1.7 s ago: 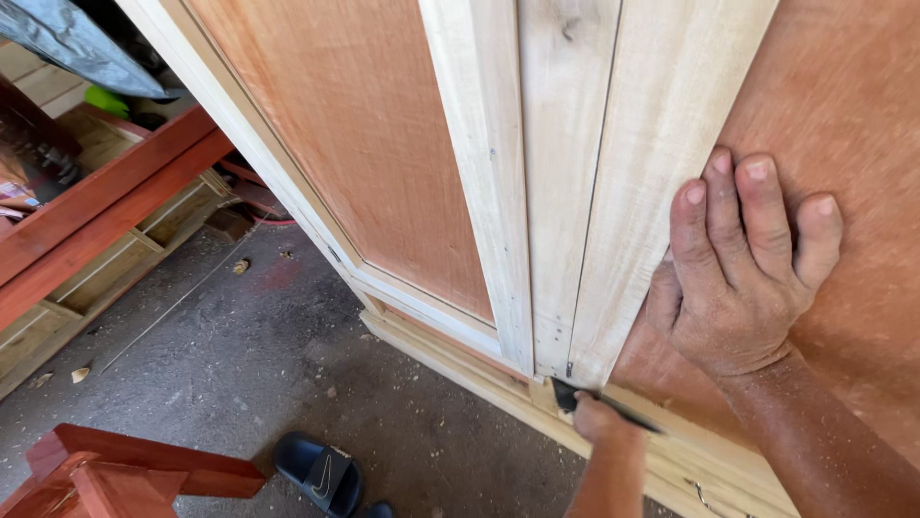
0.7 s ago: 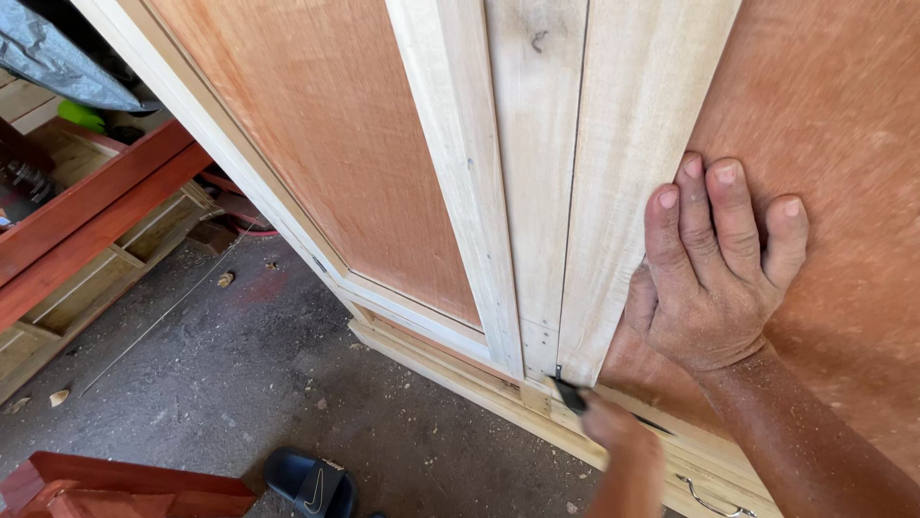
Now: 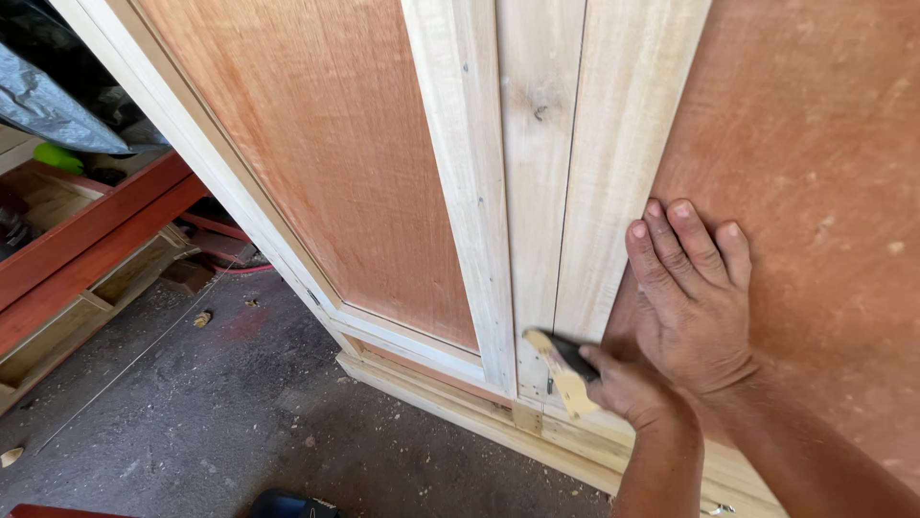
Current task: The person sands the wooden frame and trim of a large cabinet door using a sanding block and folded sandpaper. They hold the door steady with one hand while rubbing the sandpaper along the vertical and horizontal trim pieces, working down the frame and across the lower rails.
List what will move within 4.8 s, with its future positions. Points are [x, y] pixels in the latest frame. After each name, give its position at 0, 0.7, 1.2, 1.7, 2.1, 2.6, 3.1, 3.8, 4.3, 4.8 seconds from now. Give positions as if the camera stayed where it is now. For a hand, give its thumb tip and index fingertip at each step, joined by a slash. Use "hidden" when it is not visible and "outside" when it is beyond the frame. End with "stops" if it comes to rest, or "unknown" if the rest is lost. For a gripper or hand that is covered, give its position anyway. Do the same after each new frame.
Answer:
folded yellow and black sandpaper: [563, 366] [509, 187] outside outside outside outside outside outside outside [825, 502]
left hand: [577, 346]/[567, 351] [574, 186]/[532, 143] outside outside outside outside outside outside outside outside
right hand: [650, 270]/[637, 225] [913, 202]/[914, 124] unknown

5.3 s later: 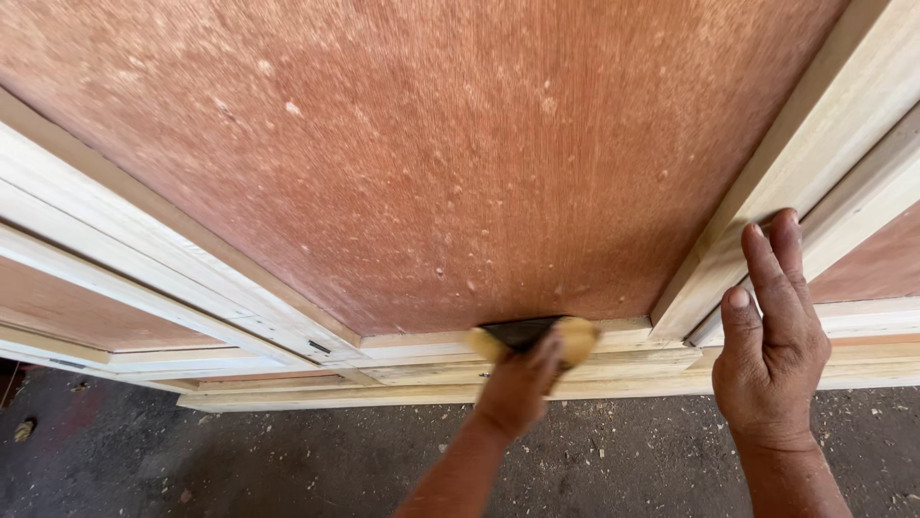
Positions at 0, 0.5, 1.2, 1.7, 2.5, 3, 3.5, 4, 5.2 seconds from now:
folded yellow and black sandpaper: [532, 337] [539, 338] [494, 340] [435, 350] [509, 333] [508, 333] [510, 335] [630, 328] [526, 343]
left hand: [559, 371]/[561, 338] [568, 374]/[570, 345] [507, 365]/[513, 349] [435, 388]/[441, 352] [512, 361]/[517, 340] [507, 351]/[516, 345] [484, 352]/[504, 334] [597, 343]/[626, 327] [538, 351]/[557, 333]
right hand: [731, 280]/[749, 228] [721, 283]/[736, 236] [726, 290]/[732, 251] [713, 286]/[720, 254] [727, 303]/[723, 273] [721, 302]/[715, 281] [713, 300]/[706, 274] [707, 302]/[700, 275] [686, 305]/[680, 279]

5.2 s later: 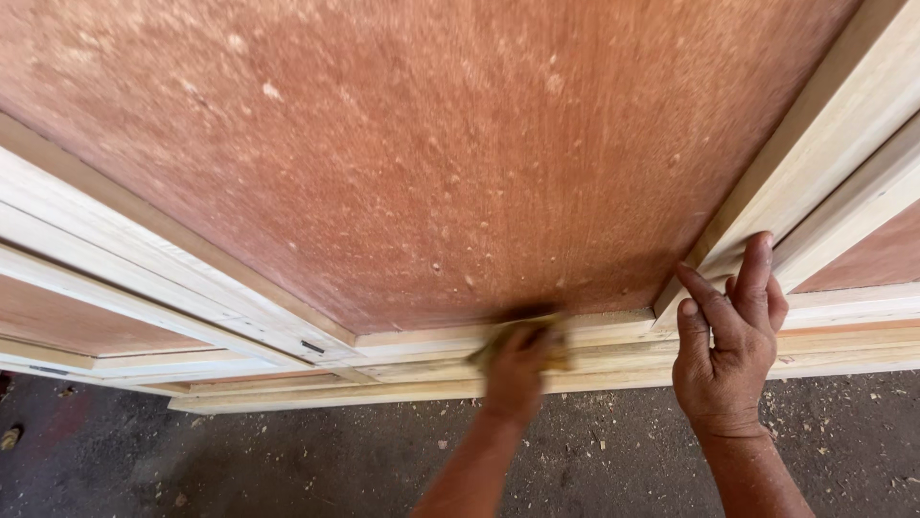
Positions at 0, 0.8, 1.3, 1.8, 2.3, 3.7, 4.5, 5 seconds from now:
folded yellow and black sandpaper: [523, 337] [593, 332] [499, 339] [479, 341] [473, 341] [664, 294] outside outside
left hand: [536, 344]/[555, 326] [592, 355]/[628, 335] [499, 366]/[512, 341] [470, 369]/[483, 337] [465, 365]/[475, 334] [644, 305]/[649, 324] [739, 167]/[753, 145] [772, 79]/[854, 18]
right hand: [687, 294]/[680, 269] [694, 300]/[684, 280] [685, 298]/[678, 277] [683, 294]/[677, 279] [681, 297]/[675, 273] [734, 292]/[715, 281] outside [828, 298]/[883, 250]

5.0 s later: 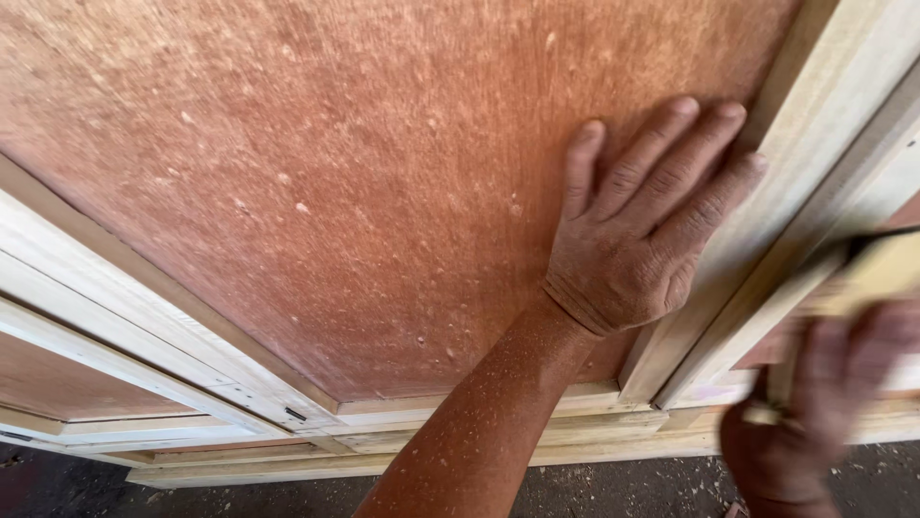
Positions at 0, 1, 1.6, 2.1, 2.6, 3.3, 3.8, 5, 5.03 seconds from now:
folded yellow and black sandpaper: [855, 288] [693, 366] [699, 352] [704, 367] [702, 361] [709, 348] [678, 387] [664, 435] [665, 439]
left hand: [699, 190]/[753, 150] [719, 183]/[751, 120] [699, 222]/[731, 152] [706, 242]/[727, 168] [703, 237]/[723, 167] [704, 252]/[732, 181] [704, 243]/[748, 173] stops
right hand: [775, 373]/[809, 331] [655, 396]/[646, 352] [658, 378]/[659, 338] [673, 386]/[675, 346] [668, 378]/[662, 337] [634, 367]/[666, 338] [647, 385]/[650, 378] [683, 436]/[672, 445] [683, 434]/[672, 443]

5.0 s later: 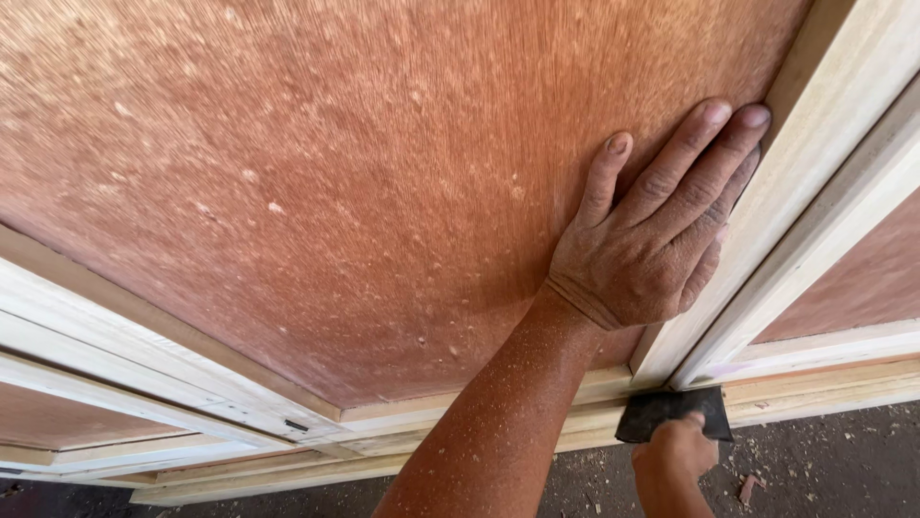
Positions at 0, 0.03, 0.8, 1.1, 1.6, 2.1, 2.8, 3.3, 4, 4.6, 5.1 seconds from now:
folded yellow and black sandpaper: [673, 411] [675, 415] [661, 400] [690, 414] [697, 382] [703, 380] [793, 329] [809, 301] [868, 252] [729, 362] [662, 394]
left hand: [712, 210]/[751, 141] [712, 211]/[751, 142] [698, 215]/[737, 150] [694, 215]/[735, 149] [692, 224]/[723, 153] [692, 220]/[721, 154] [688, 214]/[719, 150] [682, 215]/[709, 154] [686, 218]/[707, 157] [689, 207]/[720, 154] [686, 205]/[722, 154]
right hand: [693, 411]/[682, 421] [692, 409]/[681, 418] [678, 398]/[671, 387] [696, 409]/[685, 400] [700, 373]/[686, 378] [704, 378]/[702, 373] [745, 332]/[748, 330] [754, 312]/[761, 319] [790, 269]/[812, 266] [730, 339]/[757, 327] [692, 376]/[679, 379]

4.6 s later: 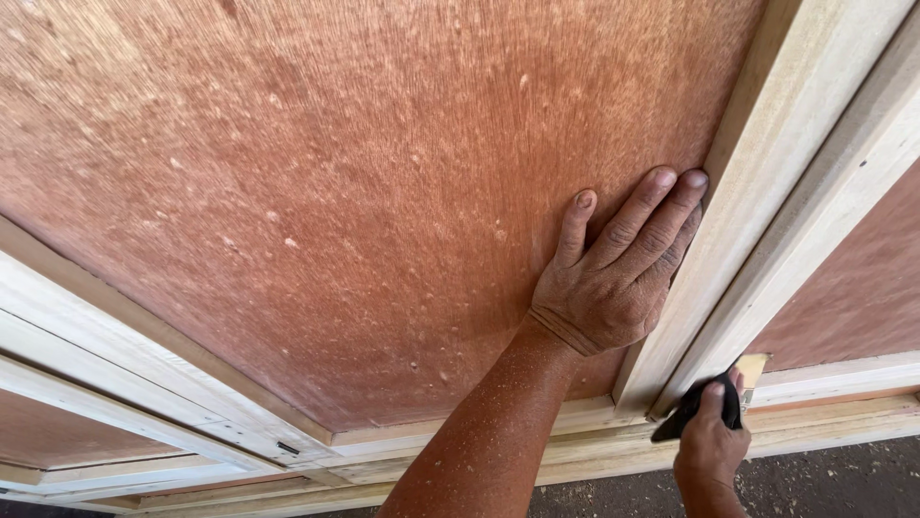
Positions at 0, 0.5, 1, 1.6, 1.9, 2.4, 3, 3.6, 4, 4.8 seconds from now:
folded yellow and black sandpaper: [714, 397] [650, 428] [693, 414] [714, 419] [715, 411] [714, 434] [741, 383] [663, 404] [708, 361] [743, 313]
left hand: [666, 248]/[693, 200] [663, 245]/[694, 200] [674, 243]/[706, 198] [676, 246]/[702, 199] [672, 245]/[703, 196] [677, 240]/[713, 196] [685, 243]/[709, 195] [683, 236]/[717, 189] [683, 247]/[717, 191] [678, 256]/[708, 192]
right hand: [715, 374]/[741, 363] [679, 411]/[667, 414] [649, 407]/[661, 389] [655, 399]/[663, 393] [654, 399]/[667, 391] [653, 410]/[665, 409] [679, 357]/[683, 349] [629, 407]/[628, 389] [649, 370]/[647, 360] [672, 337]/[677, 331]

